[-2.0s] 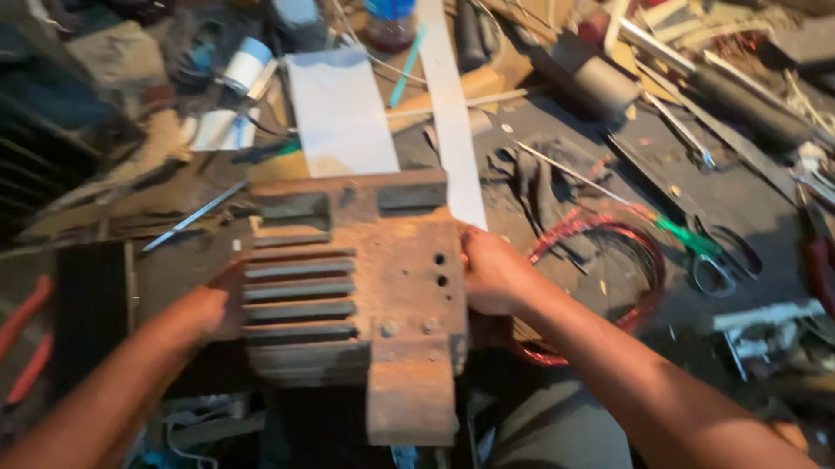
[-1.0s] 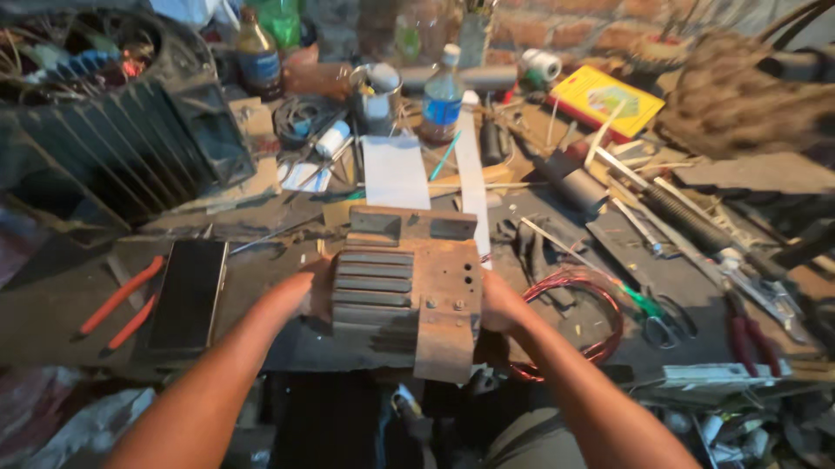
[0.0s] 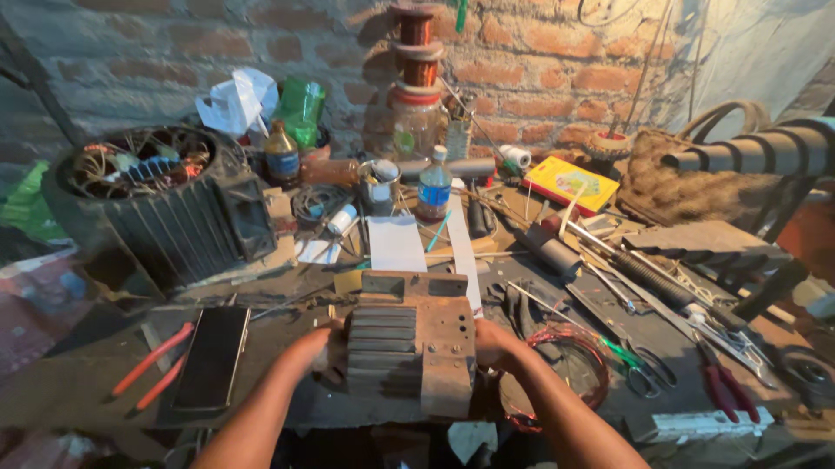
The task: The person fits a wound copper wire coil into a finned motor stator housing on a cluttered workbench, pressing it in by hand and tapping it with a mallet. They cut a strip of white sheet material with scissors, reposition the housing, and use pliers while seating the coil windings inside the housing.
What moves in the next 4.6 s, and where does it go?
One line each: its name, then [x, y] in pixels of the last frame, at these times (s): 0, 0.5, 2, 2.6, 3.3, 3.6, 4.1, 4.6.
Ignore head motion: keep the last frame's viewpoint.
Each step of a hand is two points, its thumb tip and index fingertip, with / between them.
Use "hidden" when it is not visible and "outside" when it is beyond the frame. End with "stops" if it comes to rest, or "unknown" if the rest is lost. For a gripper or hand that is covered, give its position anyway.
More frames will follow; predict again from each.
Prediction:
rusty finned motor stator housing: [411, 341] [427, 331] [413, 338] [413, 338] [409, 341] [409, 340] [410, 343] [416, 363]
left hand: [360, 350]/[367, 335] [354, 336]/[359, 320] [349, 344]/[359, 330] [362, 350]/[365, 345] [351, 324]/[364, 324] [350, 332]/[357, 329] [352, 351]/[364, 334] [370, 261]/[344, 262]
right hand: [444, 346]/[443, 338] [463, 345]/[459, 339] [464, 368]/[454, 337] [461, 355]/[469, 324] [476, 376]/[468, 362] [479, 379]/[472, 367] [478, 385]/[468, 374] [534, 440]/[529, 417]

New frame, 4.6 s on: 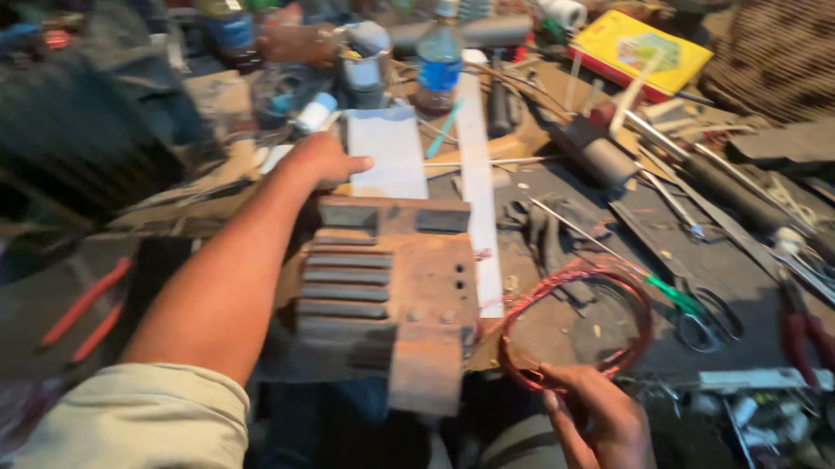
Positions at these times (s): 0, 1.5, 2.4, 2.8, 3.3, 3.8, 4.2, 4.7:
wide white insulation sheet: [386, 152] [390, 149] [426, 203] [416, 278] [422, 277] [406, 280] [367, 296] [309, 304]
large metal scissors: [676, 284] [787, 316] [486, 328] [510, 328] [457, 363] [418, 389] [406, 376] [441, 393]
left hand: [365, 166]/[335, 168] [372, 143]/[360, 145] [359, 248]/[378, 237] [261, 259]/[284, 274] [320, 308]/[320, 315] [312, 321]/[320, 326] [277, 345]/[285, 349] [215, 322]/[226, 324]
right hand: [551, 395]/[548, 368] [774, 373]/[774, 351] [543, 384]/[513, 367] [564, 366]/[550, 362] unknown

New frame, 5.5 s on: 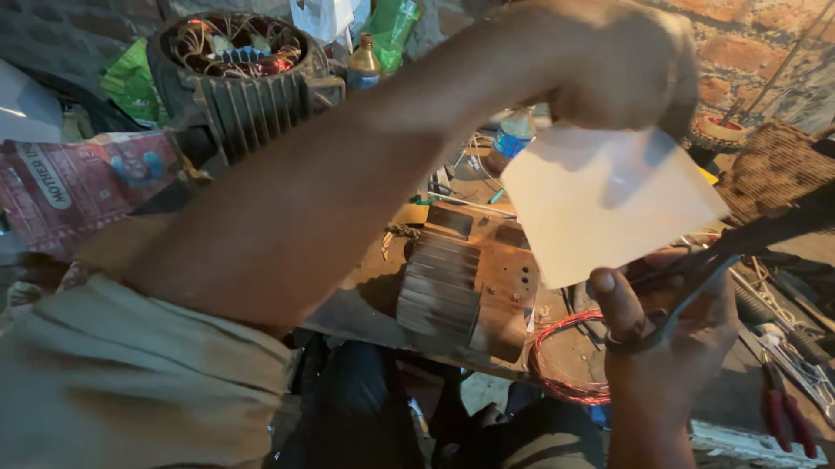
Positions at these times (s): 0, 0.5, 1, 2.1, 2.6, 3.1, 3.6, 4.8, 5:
wide white insulation sheet: [611, 202] [664, 185] [565, 222] [625, 228] [481, 267] [488, 267] [486, 270] [484, 263] [485, 259]
large metal scissors: [724, 250] [815, 296] [712, 267] [606, 270] [484, 351] [437, 412] [428, 369] [429, 361] [428, 357]
left hand: [641, 130]/[665, 97] [494, 227]/[505, 207] [429, 265]/[432, 271] [501, 231]/[517, 251] [416, 273]/[418, 285] [418, 277]/[416, 288] [412, 285]/[415, 295] [405, 252]/[409, 263] [406, 250]/[408, 262]
right hand: [604, 269]/[644, 254] [778, 224]/[792, 225] [639, 262]/[650, 252] [593, 274]/[603, 271] [462, 391]/[483, 372] [428, 465]/[430, 450] [419, 446]/[419, 436] [414, 440]/[419, 438] [410, 422]/[416, 424]

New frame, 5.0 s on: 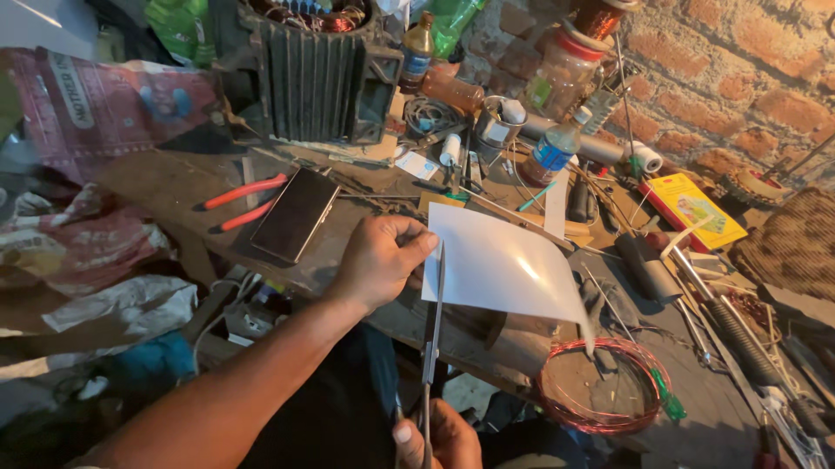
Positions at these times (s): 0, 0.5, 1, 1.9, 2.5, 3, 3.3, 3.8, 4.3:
wide white insulation sheet: [506, 267] [503, 275] [509, 262] [589, 307] stops
large metal scissors: [431, 354] [431, 340] [434, 329] [484, 219] [644, 340] [636, 343] stops
short narrow white insulation strip: hidden hidden hidden [460, 167] [344, 364] [401, 448] outside [420, 468] outside
left hand: [436, 240]/[435, 253] [443, 218]/[442, 232] [450, 204]/[447, 220] [471, 130]/[463, 148] [353, 324]/[357, 319] [371, 422]/[374, 403] outside/[377, 461] outside/[391, 456] outside/[426, 466]
right hand: [401, 417]/[405, 420] [405, 403]/[407, 410] [402, 389]/[409, 403] [456, 270]/[446, 279] [631, 367]/[653, 368] [538, 428]/[539, 409] outside/[453, 457] outside/[457, 458] outside

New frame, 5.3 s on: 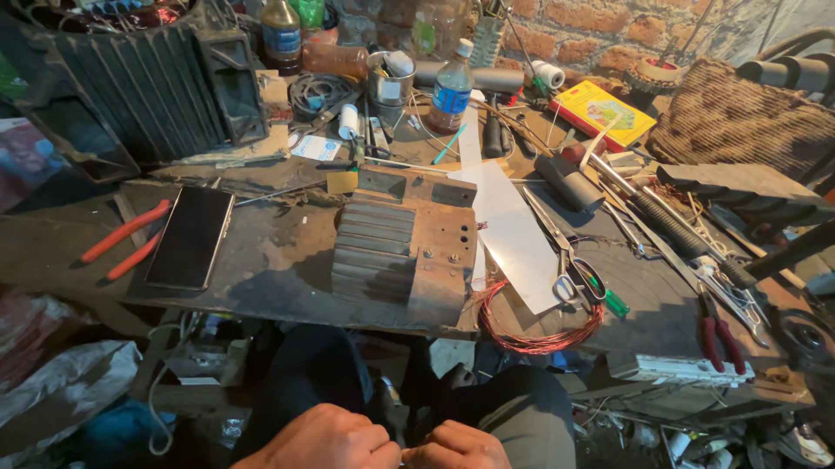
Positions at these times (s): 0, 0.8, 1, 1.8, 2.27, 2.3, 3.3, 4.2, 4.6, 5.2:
rusty finned motor stator housing: [407, 245] [407, 245] [407, 245] [407, 245] [331, 273] [329, 271] [341, 269] [358, 272] [376, 277] [416, 279]
short narrow white insulation strip: [406, 455] [424, 458] [416, 428] [410, 436] [454, 284] [445, 282] hidden hidden hidden hidden
left hand: [384, 463]/[367, 461] outside/[361, 460] [367, 459]/[363, 448] [384, 437]/[369, 428] [225, 282]/[228, 277] [234, 285]/[240, 280] [252, 265]/[269, 268] [258, 276]/[274, 279] [302, 271]/[318, 277] [338, 285]/[347, 278]
right hand: outside/[411, 459] [473, 458]/[463, 441] [488, 441]/[482, 420] [431, 447]/[429, 426] [464, 296]/[465, 288] [459, 296]/[459, 287] [430, 304]/[426, 293] [444, 296]/[438, 285] [444, 300]/[446, 294] [467, 265]/[456, 264]

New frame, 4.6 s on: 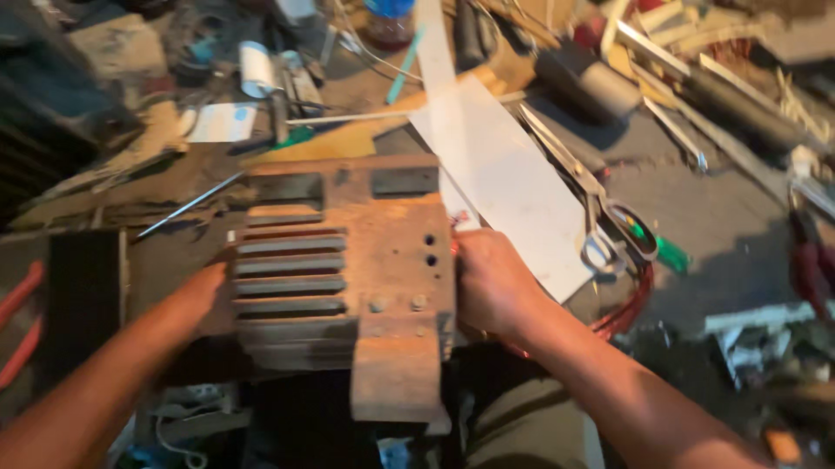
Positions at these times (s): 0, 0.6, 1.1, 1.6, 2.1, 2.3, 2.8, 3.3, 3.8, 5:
rusty finned motor stator housing: [346, 274] [399, 259] [399, 261] [414, 259] [406, 260] [421, 261] [423, 264] [432, 261] [416, 265] [392, 255]
left hand: [269, 266]/[292, 266] [316, 274]/[325, 261] [324, 274]/[332, 258] [320, 271]/[323, 269] [321, 280]/[333, 260] [322, 276]/[329, 263] [321, 274]/[325, 263] [329, 275]/[336, 261] [328, 273]/[335, 265] [318, 275]/[332, 262]
right hand: [438, 286]/[439, 276] [460, 232]/[447, 230] [459, 260]/[449, 249] [499, 220]/[474, 230] [493, 230]/[468, 244] [507, 221]/[484, 230] [504, 215]/[481, 222] [518, 216]/[498, 219] [499, 227]/[475, 238] [457, 267]/[452, 252]

